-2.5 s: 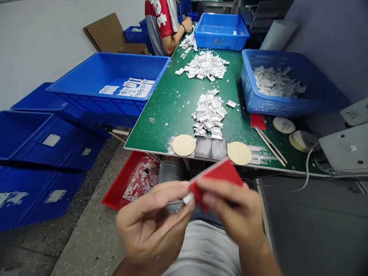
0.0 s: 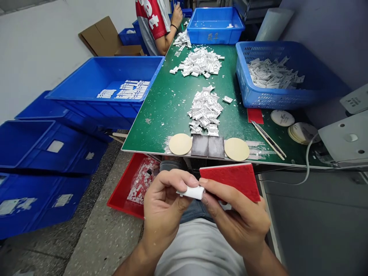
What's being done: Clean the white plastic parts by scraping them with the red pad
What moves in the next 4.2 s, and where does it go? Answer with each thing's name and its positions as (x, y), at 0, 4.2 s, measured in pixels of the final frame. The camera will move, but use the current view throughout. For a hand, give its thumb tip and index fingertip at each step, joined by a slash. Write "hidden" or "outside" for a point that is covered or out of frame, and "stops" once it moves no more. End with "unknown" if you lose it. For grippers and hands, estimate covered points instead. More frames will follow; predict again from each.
red scraping pad: (232, 182) (206, 162)
white plastic part: (193, 192) (167, 176)
left hand: (192, 192)/(183, 192) (170, 178)/(161, 177)
right hand: (204, 194)/(200, 184) (207, 162)/(199, 154)

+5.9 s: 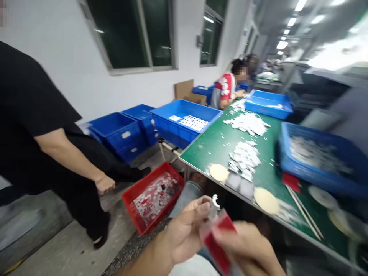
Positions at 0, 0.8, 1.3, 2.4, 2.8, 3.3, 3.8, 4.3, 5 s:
red scraping pad: (219, 239) (244, 178) (248, 183) (254, 193) (247, 190) (269, 203) (297, 237) (284, 227) (234, 196)
white plastic part: (214, 207) (219, 201) (223, 188) (229, 185) (229, 190) (244, 198) hidden hidden hidden
white plastic part: hidden hidden hidden hidden hidden hidden hidden (254, 138) (231, 182)
left hand: (209, 202)/(208, 202) (219, 198)/(215, 197) (223, 184)/(219, 185) (228, 193)/(227, 179) (231, 195)/(227, 185) (240, 202)/(242, 195) (277, 145)/(275, 140) (260, 134)/(254, 137) (227, 184)/(212, 160)
right hand: (224, 258)/(215, 238) (243, 185)/(235, 176) (253, 185)/(247, 179) (234, 193)/(234, 179) (233, 196)/(230, 181) (251, 208)/(254, 191) (280, 237)/(278, 220) (279, 228)/(273, 215) (245, 183)/(240, 172)

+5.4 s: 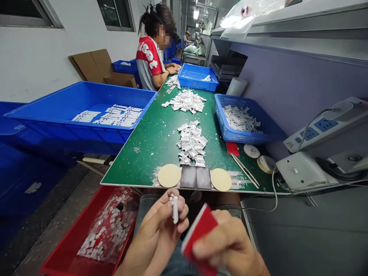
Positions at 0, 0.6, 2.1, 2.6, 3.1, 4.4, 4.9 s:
red scraping pad: (201, 238) (218, 180) (231, 211) (236, 215) (240, 220) (217, 210) (225, 212)
white plastic part: (175, 209) (182, 214) (198, 216) (205, 223) (199, 214) (190, 215) (200, 221)
left hand: (176, 200)/(176, 197) (188, 206)/(187, 207) (203, 209)/(196, 205) (213, 215)/(200, 211) (205, 205)/(196, 201) (192, 208)/(181, 211) (200, 221)/(194, 210)
right hand: (204, 247)/(190, 234) (210, 191)/(202, 180) (222, 224)/(217, 211) unknown

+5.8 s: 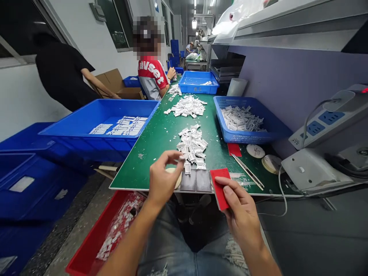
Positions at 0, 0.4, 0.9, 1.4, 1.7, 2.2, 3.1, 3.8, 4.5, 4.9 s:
red scraping pad: (221, 188) (192, 209) outside hidden hidden hidden (181, 153) (222, 156) (237, 174) (217, 176)
white plastic part: (183, 157) (177, 210) (163, 225) outside outside outside (146, 168) (214, 149) hidden hidden
left hand: (183, 160)/(181, 154) (178, 209)/(156, 199) (164, 241)/(117, 270) outside outside/(133, 272) outside (149, 170)/(136, 171) (209, 156)/(207, 155) (196, 123)/(194, 120) (176, 118)/(175, 119)
right hand: (224, 188)/(216, 181) (194, 189)/(188, 179) outside/(132, 224) unknown

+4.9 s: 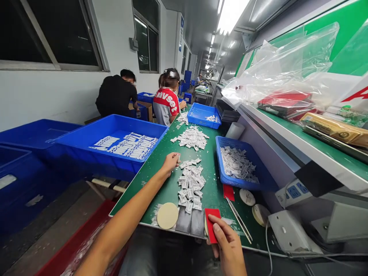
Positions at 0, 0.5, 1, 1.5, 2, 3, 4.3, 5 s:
red scraping pad: (213, 225) (185, 214) (154, 241) (174, 206) (193, 187) outside (197, 248) (251, 226)
white plastic part: (178, 159) (152, 191) (151, 223) (161, 215) (169, 222) (176, 219) (178, 220) (224, 179)
left hand: (183, 154)/(182, 153) (151, 187)/(158, 185) (149, 218)/(153, 218) (159, 226)/(135, 209) (168, 222)/(167, 219) (173, 224)/(173, 222) (179, 222)/(176, 220) (224, 176)/(221, 176)
right hand: (214, 222)/(207, 216) (185, 212)/(180, 207) (159, 233)/(147, 222) (179, 218)/(175, 205) (191, 199)/(184, 190) outside/(173, 265) (203, 255)/(183, 252) (250, 229)/(241, 219)

